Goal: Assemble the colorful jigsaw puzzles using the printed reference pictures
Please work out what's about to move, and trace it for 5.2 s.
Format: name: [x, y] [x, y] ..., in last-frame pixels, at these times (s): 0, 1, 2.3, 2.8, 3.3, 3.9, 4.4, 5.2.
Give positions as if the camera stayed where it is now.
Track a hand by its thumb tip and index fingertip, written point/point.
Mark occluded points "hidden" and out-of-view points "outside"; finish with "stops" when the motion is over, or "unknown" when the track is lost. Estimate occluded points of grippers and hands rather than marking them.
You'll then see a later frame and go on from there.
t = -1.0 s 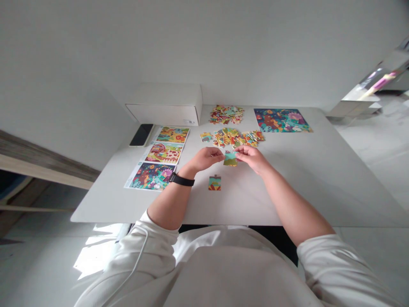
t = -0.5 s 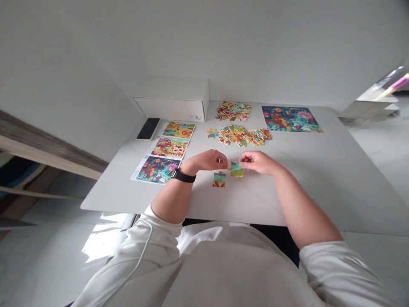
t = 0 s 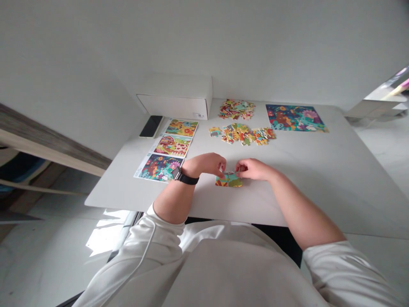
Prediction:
left hand: [222, 178]/[222, 172] [225, 179]/[223, 173] [228, 154]/[229, 152] [227, 153]/[227, 151] [225, 151]/[226, 149] [230, 149]/[232, 140] [229, 148]/[228, 141] [224, 148]/[226, 143]
right hand: [237, 176]/[237, 173] [237, 178]/[237, 173] [246, 154]/[243, 149] [254, 151]/[251, 146] [247, 153]/[244, 149] [240, 152]/[239, 144] [241, 145]/[242, 136] [238, 149]/[239, 140]

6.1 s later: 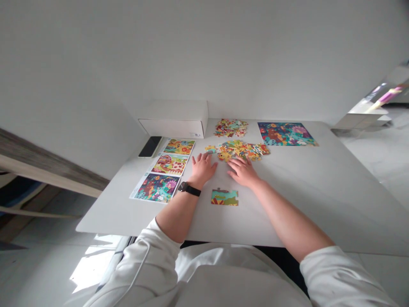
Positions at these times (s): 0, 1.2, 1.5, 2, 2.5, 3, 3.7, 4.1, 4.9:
green and yellow puzzle piece: hidden hidden hidden hidden hidden hidden [224, 144] [223, 143] [243, 164]
left hand: [216, 163]/[214, 154] [221, 166]/[220, 158] [220, 164]/[219, 156] [226, 151]/[228, 149] [214, 152]/[215, 145] [220, 150]/[219, 144] [223, 149]/[226, 137] [222, 152]/[225, 138] [237, 167]/[237, 152]
right hand: [228, 171]/[226, 163] [233, 167]/[234, 158] [233, 167]/[233, 159] [233, 165]/[232, 159] [233, 165]/[232, 159] [233, 165]/[232, 159] [233, 165]/[231, 159] [236, 163]/[234, 153] [245, 164]/[247, 159]

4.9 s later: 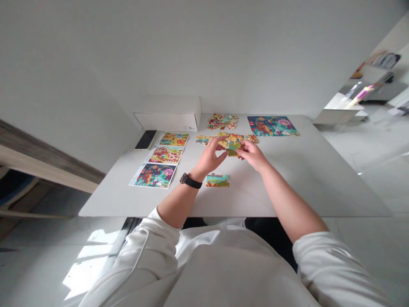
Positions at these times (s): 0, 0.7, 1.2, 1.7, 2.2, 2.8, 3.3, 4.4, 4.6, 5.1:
green and yellow puzzle piece: [233, 150] [231, 159] [236, 178] stops
left hand: [227, 152]/[227, 139] [226, 159]/[224, 154] [228, 175]/[229, 173] [226, 179]/[228, 176] [226, 180]/[226, 177] [225, 171]/[226, 170] [212, 149]/[214, 150] [214, 156]/[214, 152] [213, 156]/[214, 152] [216, 160]/[216, 158]
right hand: [234, 150]/[236, 147] [231, 161]/[232, 155] [233, 177]/[235, 171] [234, 181]/[234, 177] [235, 180]/[234, 176] [233, 168]/[232, 164] [240, 158]/[239, 158] [247, 144]/[246, 141] [242, 144]/[240, 140] [230, 135]/[231, 134]

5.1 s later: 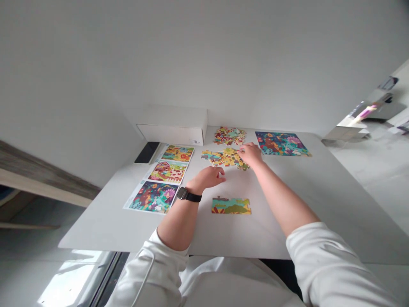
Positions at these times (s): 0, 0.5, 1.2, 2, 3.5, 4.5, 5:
yellow puzzle piece: hidden [228, 150] [250, 178] [247, 180] [257, 205] [242, 204] [243, 204]
left hand: [223, 179]/[223, 176] [223, 182]/[223, 176] [241, 172]/[237, 174] [242, 178]/[235, 181] [247, 201]/[242, 199] [231, 200]/[229, 195] [228, 183]/[227, 181]
right hand: [238, 152]/[239, 150] [232, 151]/[232, 148] [252, 173]/[255, 171] [247, 177]/[249, 173] [256, 202]/[256, 200] [242, 201]/[243, 196] [252, 172]/[249, 172]

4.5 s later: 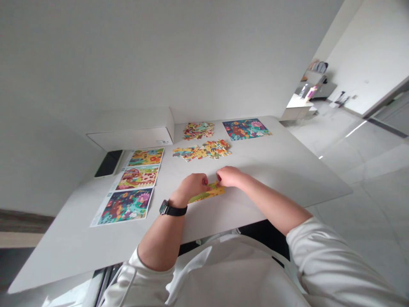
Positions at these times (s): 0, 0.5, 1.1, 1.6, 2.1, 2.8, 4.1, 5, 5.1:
left hand: [209, 189]/[207, 185] [203, 174]/[202, 173] [213, 194]/[216, 184] [206, 172]/[207, 169] [203, 171]/[203, 168] [202, 164]/[201, 157] [194, 166]/[193, 156] [212, 162]/[213, 151] [213, 163]/[214, 153]
right hand: [218, 187]/[219, 182] [224, 159]/[222, 160] [224, 159]/[221, 160] [226, 157]/[223, 155] [220, 157]/[218, 150] [219, 158]/[216, 152] [229, 156]/[232, 149] [218, 158]/[213, 155] [219, 158]/[214, 154]

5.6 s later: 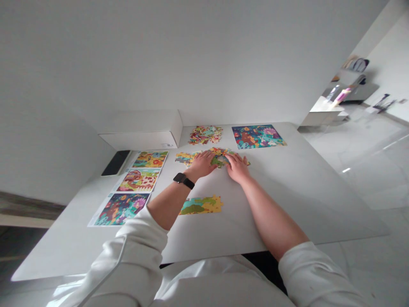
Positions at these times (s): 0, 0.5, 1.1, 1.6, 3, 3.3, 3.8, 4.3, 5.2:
orange striped puzzle piece: hidden hidden hidden [216, 154] [213, 174] [217, 180] [217, 182] [221, 186] [229, 201]
left hand: [217, 165]/[217, 155] [214, 167]/[218, 160] [208, 163]/[211, 156] [216, 157]/[216, 154] [212, 180]/[205, 177] [211, 182]/[206, 178] [212, 185]/[208, 178] [213, 187]/[212, 181] [215, 204]/[222, 197]
right hand: [228, 165]/[224, 156] [232, 163]/[229, 158] [235, 163]/[236, 156] [234, 163]/[236, 155] [213, 174]/[215, 167] [217, 180]/[219, 175] [216, 183]/[218, 176] [219, 185]/[219, 181] [229, 199]/[226, 194]

